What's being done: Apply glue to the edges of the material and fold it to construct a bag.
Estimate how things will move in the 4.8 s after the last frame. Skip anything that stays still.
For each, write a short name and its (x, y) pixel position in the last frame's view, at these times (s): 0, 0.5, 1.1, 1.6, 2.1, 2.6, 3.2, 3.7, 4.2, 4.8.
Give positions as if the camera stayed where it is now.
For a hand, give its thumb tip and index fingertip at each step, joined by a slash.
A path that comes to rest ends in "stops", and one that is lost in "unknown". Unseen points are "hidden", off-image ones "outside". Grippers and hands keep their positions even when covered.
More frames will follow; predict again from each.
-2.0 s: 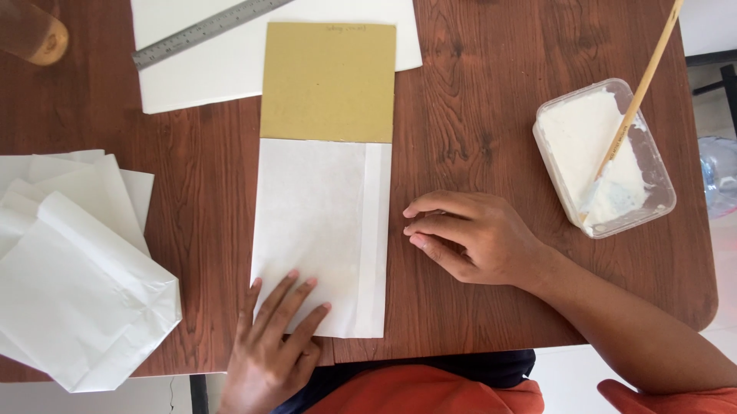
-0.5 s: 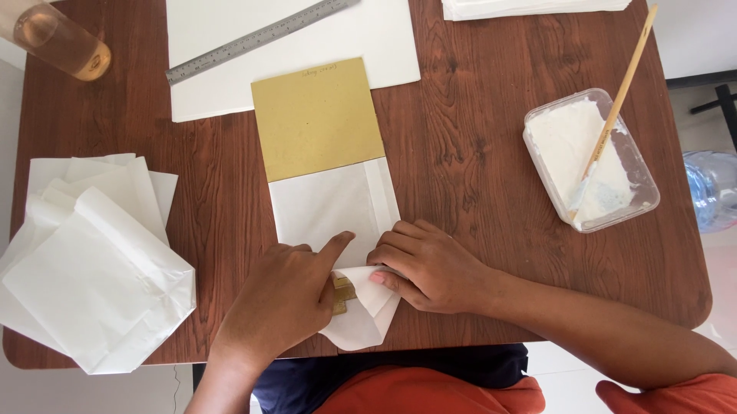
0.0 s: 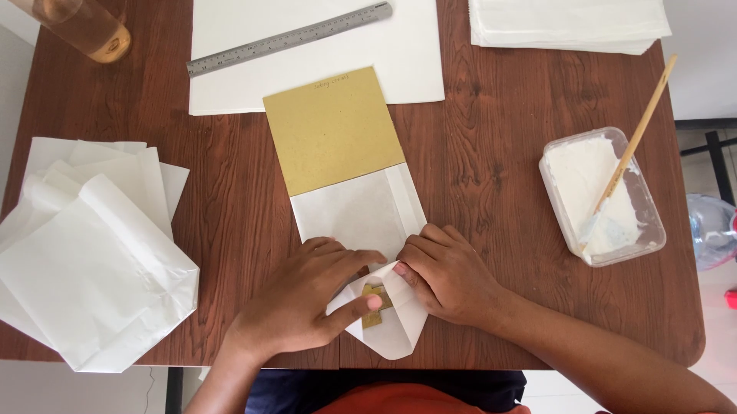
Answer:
white paper bag: (370, 254) (363, 258) (364, 257) (367, 254) (362, 248) (359, 246) (351, 241) stops
yellow cardboard template: (334, 131) (301, 120) (301, 120) (301, 120) (301, 120) (301, 120) (301, 120) (301, 120) (301, 120) (316, 108)
left hand: (379, 295)/(382, 266) (358, 258)/(354, 257) (348, 242)/(339, 248) (355, 240)/(353, 238) (350, 225)/(348, 229) (348, 243)/(335, 238) (306, 287)/(309, 286) (310, 305)/(307, 283) (312, 331)/(316, 313) (301, 323)/(305, 333)
right hand: (397, 266)/(409, 270) (387, 249)/(391, 250) (370, 237)/(377, 245) (372, 236)/(375, 236) (369, 234)/(373, 232) (369, 231)/(376, 226) (402, 260)/(400, 267) (375, 349)/(377, 311) (377, 279)/(357, 282) (353, 274)/(331, 253)

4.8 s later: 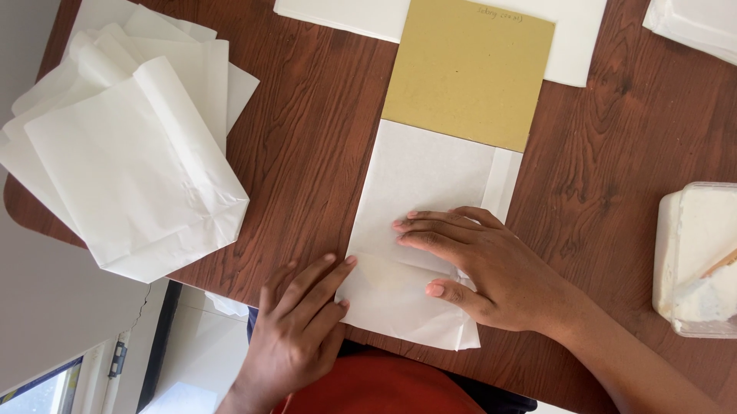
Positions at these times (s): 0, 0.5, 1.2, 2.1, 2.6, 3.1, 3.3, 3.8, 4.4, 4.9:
white paper bag: (426, 236) (424, 245) (400, 245) (397, 248) (404, 256) stops
yellow cardboard template: (469, 74) (462, 108) stops
left hand: (338, 305)/(341, 317) (324, 307)/(355, 297) (387, 381)/(398, 297) (391, 354)/(387, 280) (371, 364)/(384, 283) (452, 303)/(474, 229) (454, 293)/(483, 213) (451, 289)/(489, 209) (455, 291)/(490, 208) (396, 325)/(429, 259)
right hand: (424, 283)/(396, 242) (471, 270)/(441, 253) (440, 353)/(456, 349) (447, 348)/(432, 345) (432, 368)/(421, 364) (418, 365)/(427, 338) (419, 360)/(421, 345) (425, 372)/(427, 358) (414, 397)/(408, 370) (441, 330)/(450, 293)

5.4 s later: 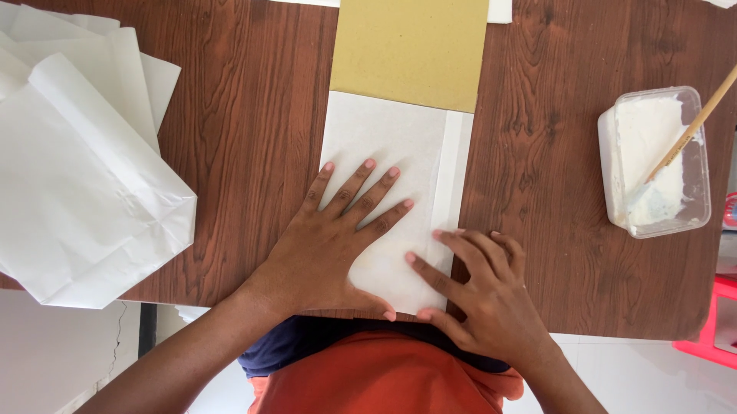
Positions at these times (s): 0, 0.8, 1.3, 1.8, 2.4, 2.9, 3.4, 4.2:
white paper bag: (389, 207) (405, 215) (415, 225) (419, 226) (412, 226) stops
left hand: (400, 324)/(413, 200) (354, 305)/(355, 298) (356, 305)/(372, 283) (341, 269)/(379, 252) (359, 256)/(389, 198) (420, 242)/(409, 228) (420, 212)/(398, 211) (405, 197)/(395, 199)
right hand: (417, 310)/(411, 258) (517, 270)/(490, 243) (465, 272)/(453, 242) (480, 230)/(456, 216) (432, 259)/(422, 251) (433, 230)/(427, 232) (430, 215)/(431, 217) (424, 208)/(433, 213)

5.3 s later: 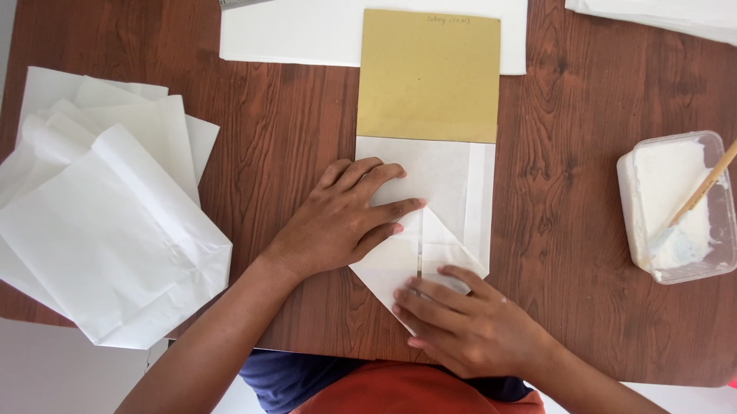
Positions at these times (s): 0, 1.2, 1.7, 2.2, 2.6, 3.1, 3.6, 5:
white paper bag: (421, 232) (440, 233) (441, 226) (447, 220) (440, 214) (437, 215) (430, 218) (409, 221)
wooden glue brush: (702, 190) outside outside outside outside outside outside (479, 256)
left hand: (399, 225)/(420, 204) (419, 262)/(443, 206) (407, 270)/(444, 206) (412, 266)/(446, 199) (410, 260)/(443, 192) (410, 255)/(437, 196) (403, 251)/(424, 201) (371, 283)/(408, 191)
right hand: (406, 337)/(395, 307) outside (716, 108)/outside outside/(735, 153) outside outside outside (544, 291)/(562, 290)

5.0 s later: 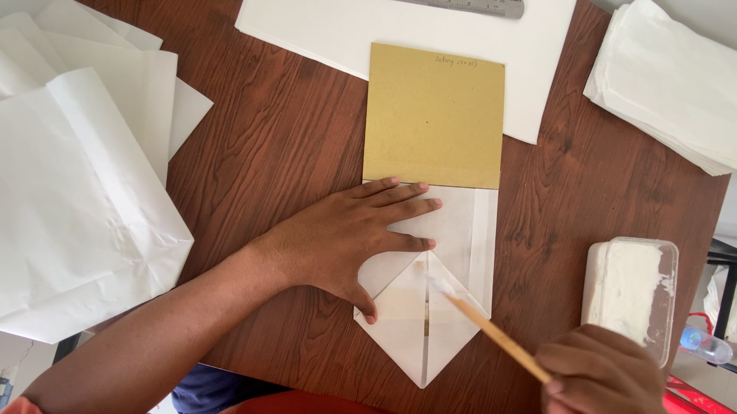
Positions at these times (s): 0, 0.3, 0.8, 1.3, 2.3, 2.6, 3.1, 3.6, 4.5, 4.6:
white paper bag: (426, 274) (427, 275) (429, 274) (430, 273) (431, 274) (434, 275) (435, 273) (440, 272) (437, 263) (436, 261)
wooden glue brush: (507, 343) (497, 348) (556, 333) (532, 336) (564, 353) (611, 299) (585, 332) (592, 323) (597, 311) (585, 315)
left hand: (371, 327)/(432, 244) (370, 327)/(433, 244) (374, 328)/(434, 243) (375, 327)/(437, 241) (380, 326)/(433, 248) (383, 326)/(435, 247) (384, 324)/(435, 247) (390, 322)/(441, 245) (382, 315)/(436, 241) (376, 309)/(436, 238)
right hand: (551, 385)/(566, 386) (560, 385)/(566, 381) (600, 338)/(606, 354) (567, 364)/(584, 385) (655, 408)/(612, 379) (697, 296)/(649, 299) (648, 367)/(607, 343) (653, 352)/(611, 329) (642, 301)/(603, 306) (625, 307)/(591, 307)

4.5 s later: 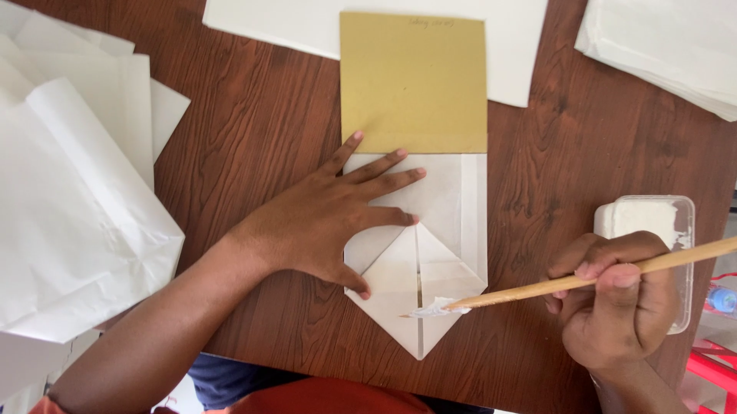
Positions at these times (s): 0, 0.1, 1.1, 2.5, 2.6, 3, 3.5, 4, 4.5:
white paper bag: (417, 245) (415, 244) (404, 236) (394, 219) (394, 217) (399, 220) (430, 248) (411, 236) (404, 237)
wooden glue brush: (576, 282) (564, 286) (462, 369) outside outside outside (695, 299) (539, 273) (462, 373)
left hand: (364, 302)/(414, 223) (359, 296)/(413, 220) (366, 266)/(404, 206) (346, 252)/(400, 183) (348, 251)/(399, 182) (351, 254)/(404, 184) (390, 266)/(425, 201) (376, 262)/(407, 195) (369, 264)/(400, 197)
right hand: (620, 267)/(585, 276) (603, 275)/(572, 278) (506, 405)/(509, 387) outside outside outside outside (552, 262)/(532, 270) (509, 405)/(506, 398)

